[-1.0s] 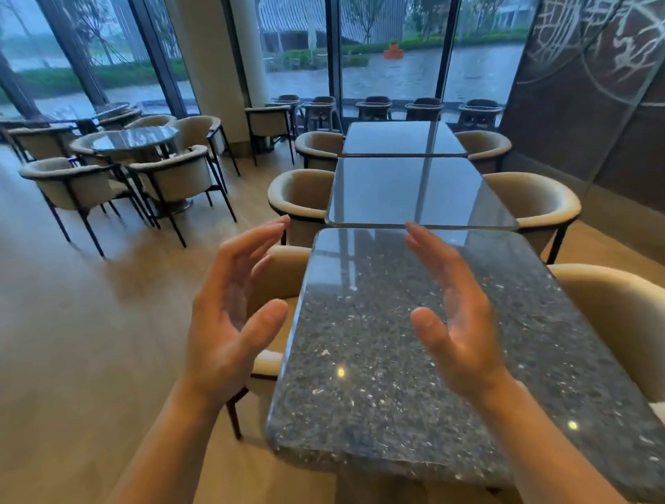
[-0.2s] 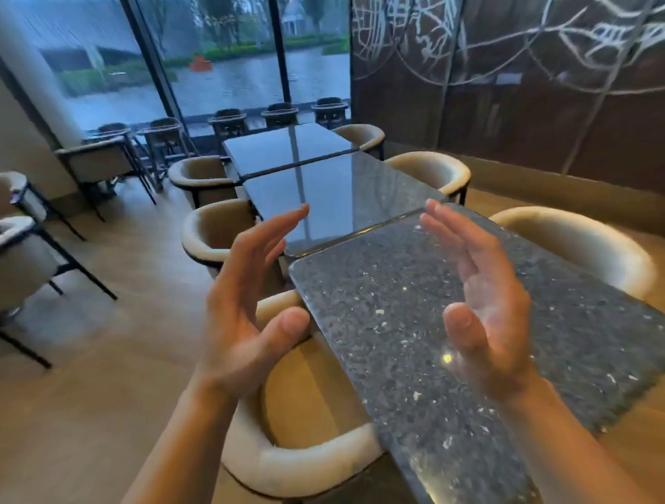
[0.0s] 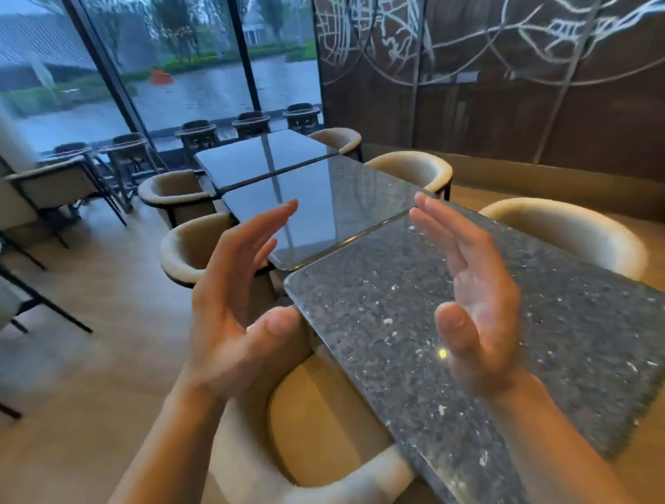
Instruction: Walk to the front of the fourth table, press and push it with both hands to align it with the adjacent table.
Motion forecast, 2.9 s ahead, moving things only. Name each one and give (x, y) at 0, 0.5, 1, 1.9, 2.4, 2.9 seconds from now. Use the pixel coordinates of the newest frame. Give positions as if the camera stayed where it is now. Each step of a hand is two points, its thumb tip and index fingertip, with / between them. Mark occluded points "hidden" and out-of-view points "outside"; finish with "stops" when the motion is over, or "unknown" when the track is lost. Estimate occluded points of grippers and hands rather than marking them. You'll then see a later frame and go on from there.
left hand: (289, 294)/(284, 204) (203, 242)/(232, 200) (284, 308)/(304, 287) (326, 351)/(351, 321) (326, 350)/(352, 322) (331, 347)/(355, 319)
right hand: (440, 281)/(422, 203) (259, 242)/(303, 204) (287, 304)/(317, 289) (328, 352)/(370, 336) stops

